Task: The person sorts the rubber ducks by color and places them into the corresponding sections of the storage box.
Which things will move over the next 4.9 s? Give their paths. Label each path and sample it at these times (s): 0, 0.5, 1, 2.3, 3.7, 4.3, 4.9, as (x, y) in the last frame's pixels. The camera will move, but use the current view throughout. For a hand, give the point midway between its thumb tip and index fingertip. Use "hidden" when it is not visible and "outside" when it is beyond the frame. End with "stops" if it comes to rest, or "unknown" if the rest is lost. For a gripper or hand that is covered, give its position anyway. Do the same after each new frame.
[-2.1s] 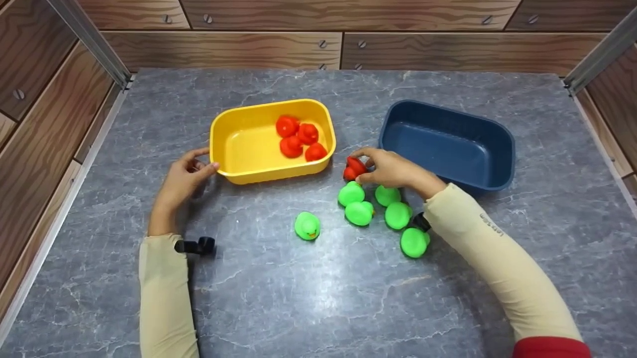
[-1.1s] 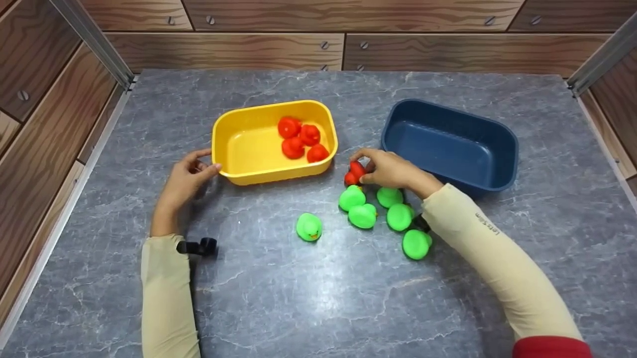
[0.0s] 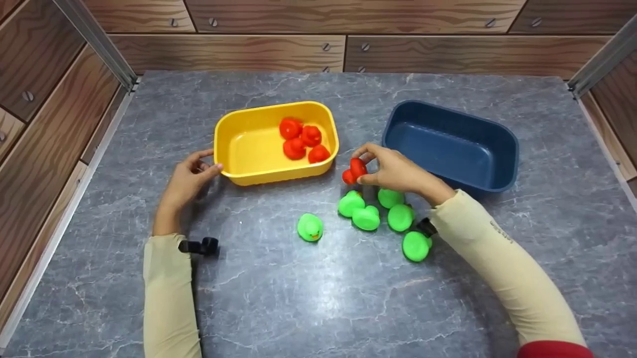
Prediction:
red rubber duck: (354, 171) (351, 162) (352, 140) (338, 124) (318, 128) (237, 167) (237, 167)
right hand: (363, 175) (363, 168) (366, 143) (353, 128) (333, 132) (326, 134) (340, 133)

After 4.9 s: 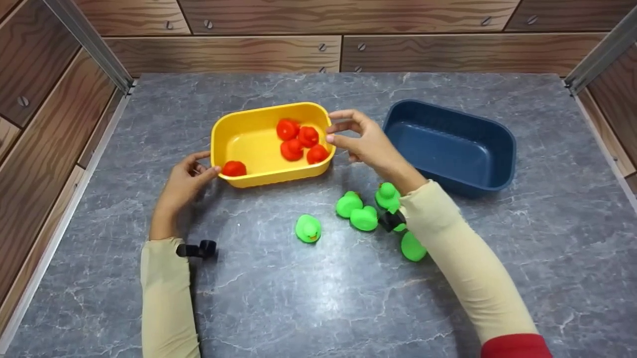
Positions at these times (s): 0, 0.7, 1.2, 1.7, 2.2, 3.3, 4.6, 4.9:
green rubber duck: (308, 229) (308, 229) (308, 229) (308, 229) (309, 228) (309, 229) (317, 219) (321, 204)
left hand: (230, 166) (259, 168) (304, 198) (319, 219) (320, 225) (320, 233) (326, 223) (330, 209)
right hand: (337, 133) (398, 125) (450, 136) (489, 138) (516, 147) (514, 162) stops

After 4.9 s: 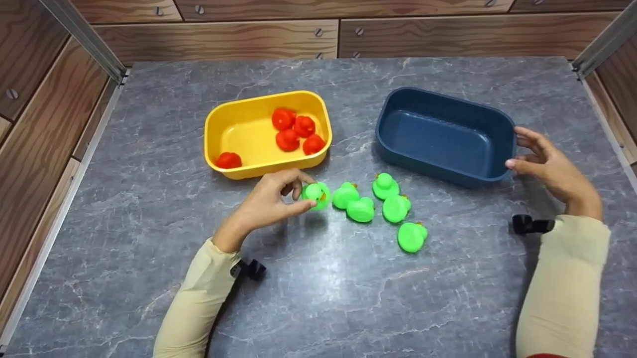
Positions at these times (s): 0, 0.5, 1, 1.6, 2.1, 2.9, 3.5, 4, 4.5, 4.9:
green rubber duck: (317, 196) (346, 172) (381, 152) (426, 136) (452, 144) (449, 135) (476, 135) stops
left hand: (325, 201) (353, 179) (388, 158) (431, 142) (457, 149) (459, 138) (413, 156) (379, 180) (360, 194) (355, 196)

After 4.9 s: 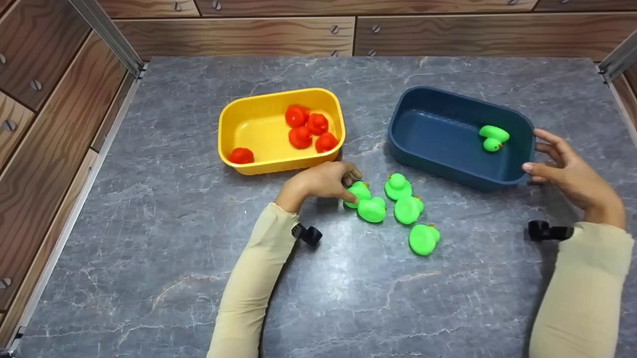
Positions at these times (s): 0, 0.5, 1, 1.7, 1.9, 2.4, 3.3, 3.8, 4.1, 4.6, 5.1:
green rubber duck: (357, 194) (357, 193) (358, 179) (397, 144) (404, 135) (418, 124) (429, 118) (423, 120) stops
left hand: (366, 195) (365, 197) (366, 183) (402, 149) (409, 141) (423, 130) (436, 124) (424, 135) (422, 152) (398, 179) (381, 200)

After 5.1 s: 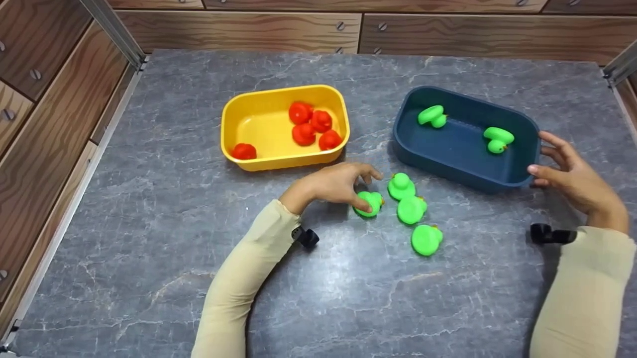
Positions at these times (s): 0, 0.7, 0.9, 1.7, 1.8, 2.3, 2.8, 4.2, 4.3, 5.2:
green rubber duck: (368, 204) (369, 204) (369, 203) (369, 204) (372, 203) (389, 196) (413, 177) (444, 123) (445, 123) (467, 137)
left hand: (384, 199) (378, 207) (379, 209) (379, 210) (381, 208) (398, 201) (424, 184) (452, 127) (452, 127) (430, 141)

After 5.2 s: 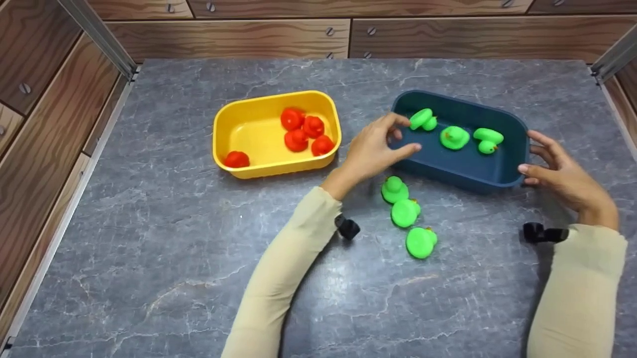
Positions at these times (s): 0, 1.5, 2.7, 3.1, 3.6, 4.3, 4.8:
green rubber duck: (394, 190) (394, 190) (390, 188) (390, 179) (395, 169) (415, 146) (423, 140)
left hand: (421, 143) (400, 189) (395, 189) (393, 180) (396, 172) (414, 150) (422, 144)

